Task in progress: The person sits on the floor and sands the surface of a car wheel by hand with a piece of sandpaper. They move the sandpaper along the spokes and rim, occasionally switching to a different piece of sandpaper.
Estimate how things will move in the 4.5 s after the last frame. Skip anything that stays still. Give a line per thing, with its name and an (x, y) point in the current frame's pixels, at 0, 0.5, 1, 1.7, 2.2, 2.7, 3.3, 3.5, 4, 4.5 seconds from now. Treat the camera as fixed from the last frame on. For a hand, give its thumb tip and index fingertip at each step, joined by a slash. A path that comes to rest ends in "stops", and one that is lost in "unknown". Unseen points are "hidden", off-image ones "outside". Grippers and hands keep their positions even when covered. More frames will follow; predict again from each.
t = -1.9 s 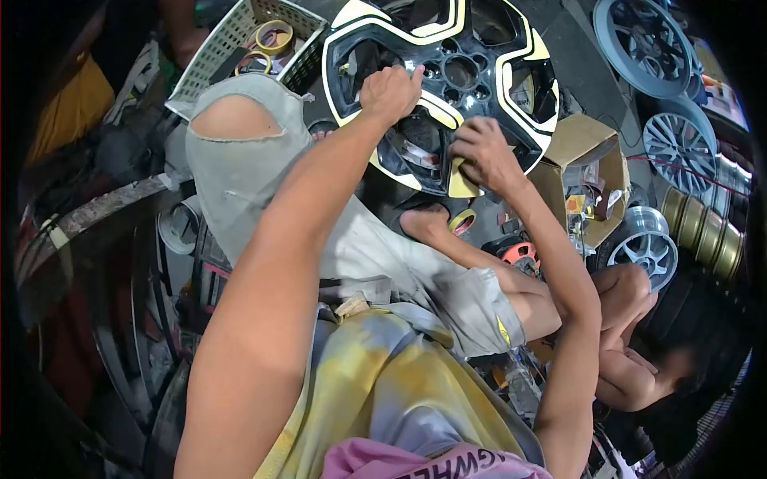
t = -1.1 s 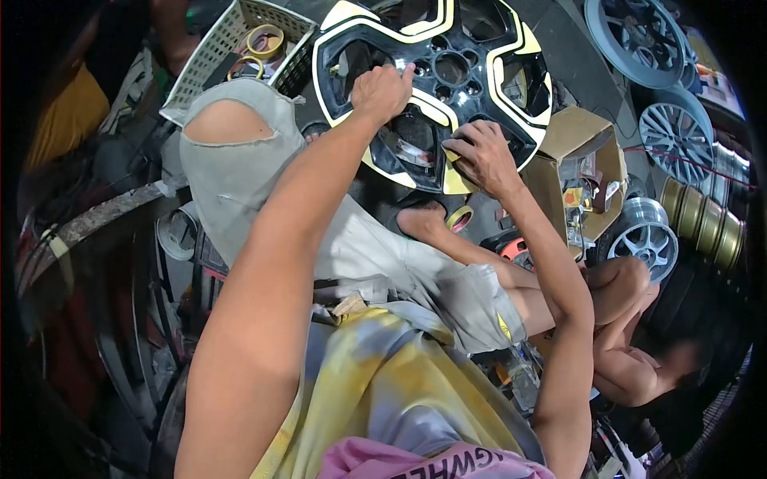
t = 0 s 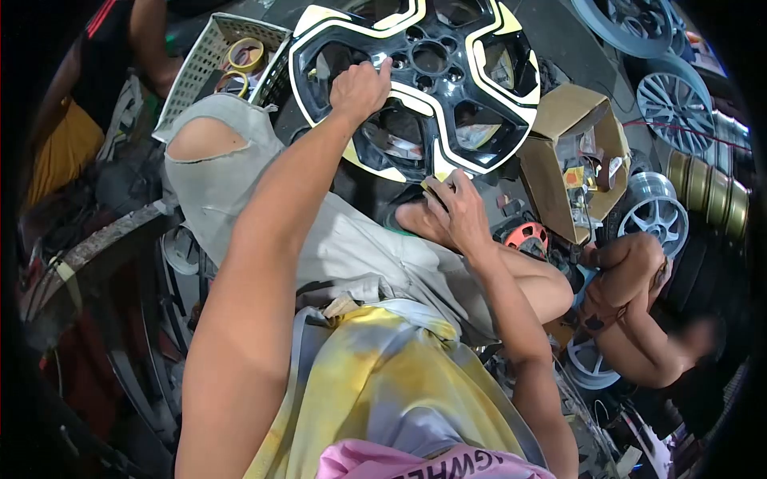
folded dark sandpaper with yellow backing: (435, 190) (431, 179) (430, 177) (429, 159) (408, 173) (439, 169) (399, 150) (402, 154) (396, 146) (421, 154)
right hand: (434, 202)/(432, 183) (430, 188)/(425, 173) (428, 188)/(427, 170) (422, 167)/(426, 152) (405, 179)/(405, 165) (433, 173)/(429, 158) (409, 166)/(401, 162) (411, 168)/(403, 162) (407, 164)/(402, 158) (422, 169)/(426, 169)

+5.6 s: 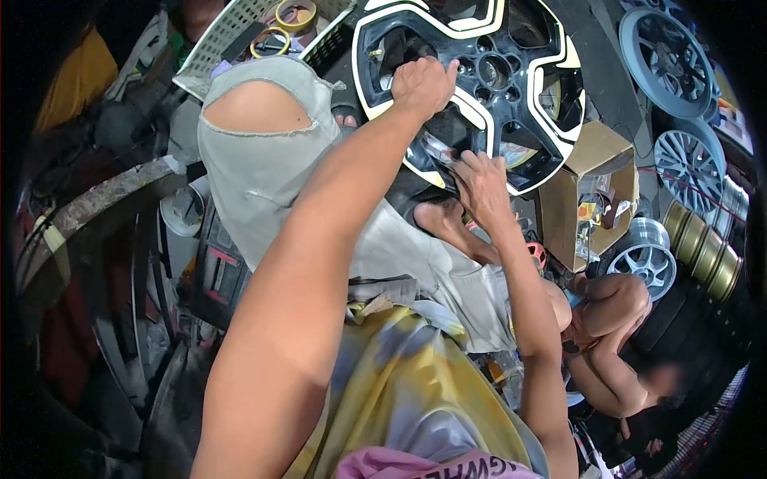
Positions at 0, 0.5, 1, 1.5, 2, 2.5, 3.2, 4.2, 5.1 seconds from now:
folded dark sandpaper with yellow backing: (460, 170) (463, 176) (448, 164) (485, 175) (484, 212) (487, 218) hidden hidden hidden
left hand: (458, 64)/(432, 76) (458, 66)/(429, 78) (458, 65)/(429, 78) (459, 66)/(431, 77) (460, 55)/(430, 53) (586, 123)/(548, 94) unknown
right hand: (457, 178)/(458, 173) (460, 180)/(460, 175) (448, 172)/(450, 168) (481, 176)/(478, 175) (484, 206)/(485, 193) (486, 207)/(486, 198) (450, 174)/(455, 155) (436, 215)/(424, 177) (425, 202)/(423, 166)

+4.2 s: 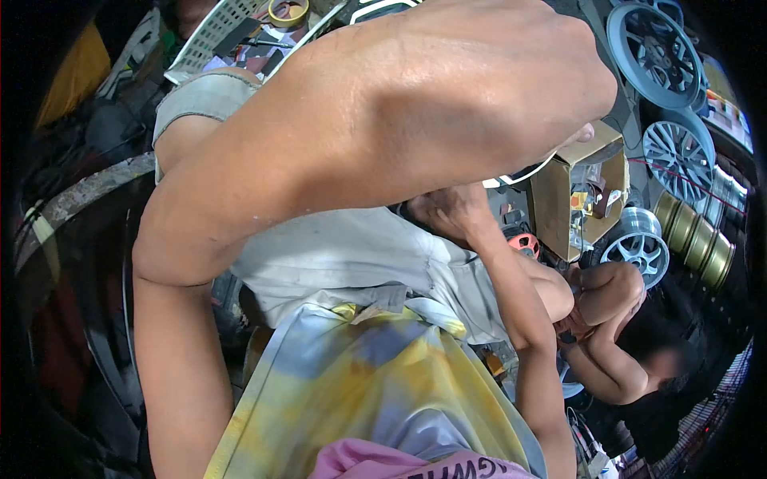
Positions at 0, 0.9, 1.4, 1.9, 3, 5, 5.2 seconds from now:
folded dark sandpaper with yellow backing: hidden hidden hidden hidden hidden (478, 110) (452, 103)
left hand: (472, 129)/(421, 82) (552, 169)/(513, 105) (574, 170)/(543, 104) unknown
right hand: (433, 204)/(420, 166) (422, 192)/(419, 156) (424, 190)/(421, 162) (438, 185)/(440, 172) (437, 183)/(434, 163) (469, 115)/(484, 101) (452, 108)/(465, 94)

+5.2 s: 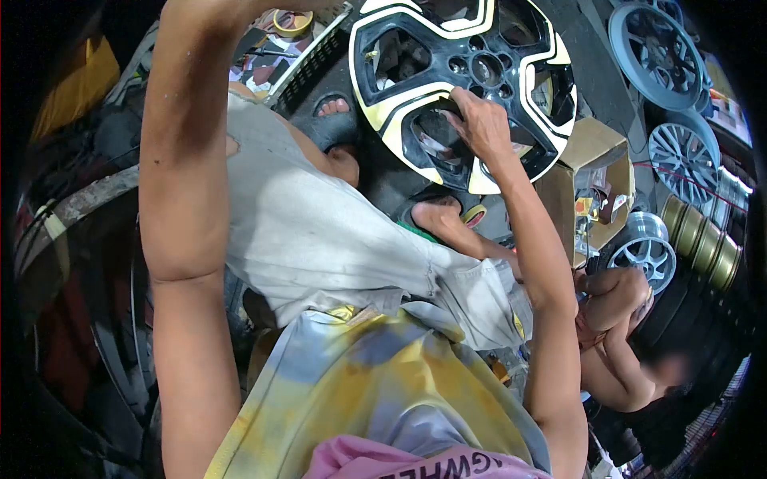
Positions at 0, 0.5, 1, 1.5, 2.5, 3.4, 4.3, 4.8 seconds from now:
folded dark sandpaper with yellow backing: (453, 110) (460, 114) (477, 96) (497, 76) (521, 133) (538, 120) (437, 169) (445, 124)

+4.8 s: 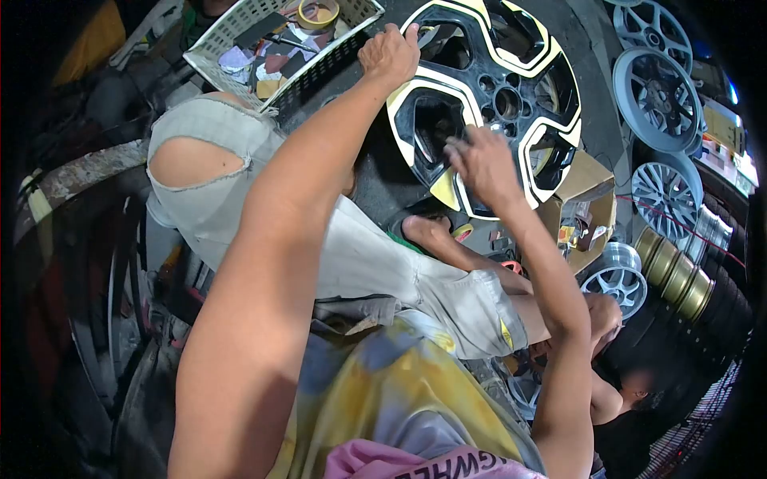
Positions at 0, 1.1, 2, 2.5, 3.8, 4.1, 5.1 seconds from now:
folded dark sandpaper with yellow backing: (459, 147) (486, 163) (475, 149) (461, 123) (444, 186) (429, 190) (429, 195)
right hand: (452, 154)/(457, 147) (476, 169)/(477, 172) (472, 157)/(461, 132) (471, 146)/(459, 113) (451, 190)/(446, 163) (422, 209)/(432, 177) (432, 213)/(434, 185)

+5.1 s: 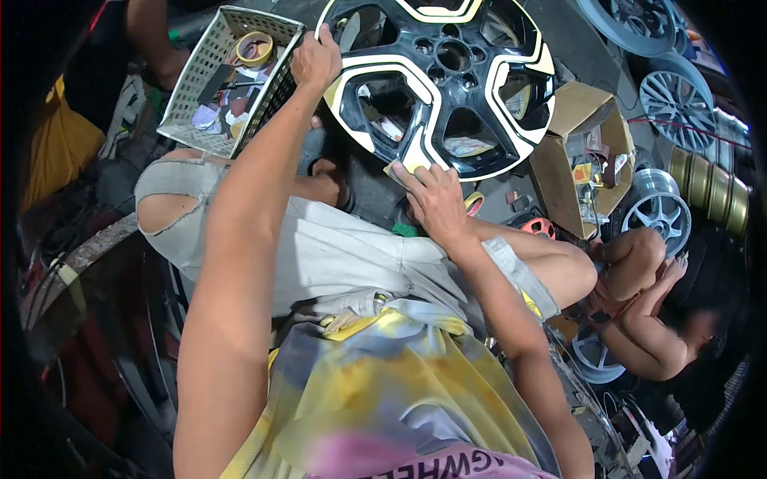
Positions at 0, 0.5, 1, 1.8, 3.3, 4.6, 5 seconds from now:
folded dark sandpaper with yellow backing: (399, 174) (382, 165) (387, 158) (376, 208) (460, 157) (517, 161) (470, 196)
left hand: (327, 26)/(316, 37) (327, 26)/(313, 37) (326, 26)/(313, 37) (326, 24)/(312, 37) (452, 154)/(438, 155) (506, 150)/(498, 138) (384, 74)/(371, 53)
right hand: (409, 190)/(399, 162) (410, 180)/(388, 155) (392, 176)/(389, 149) (386, 215)/(382, 204) (490, 161)/(470, 166) (524, 169)/(510, 149) (465, 195)/(469, 182)

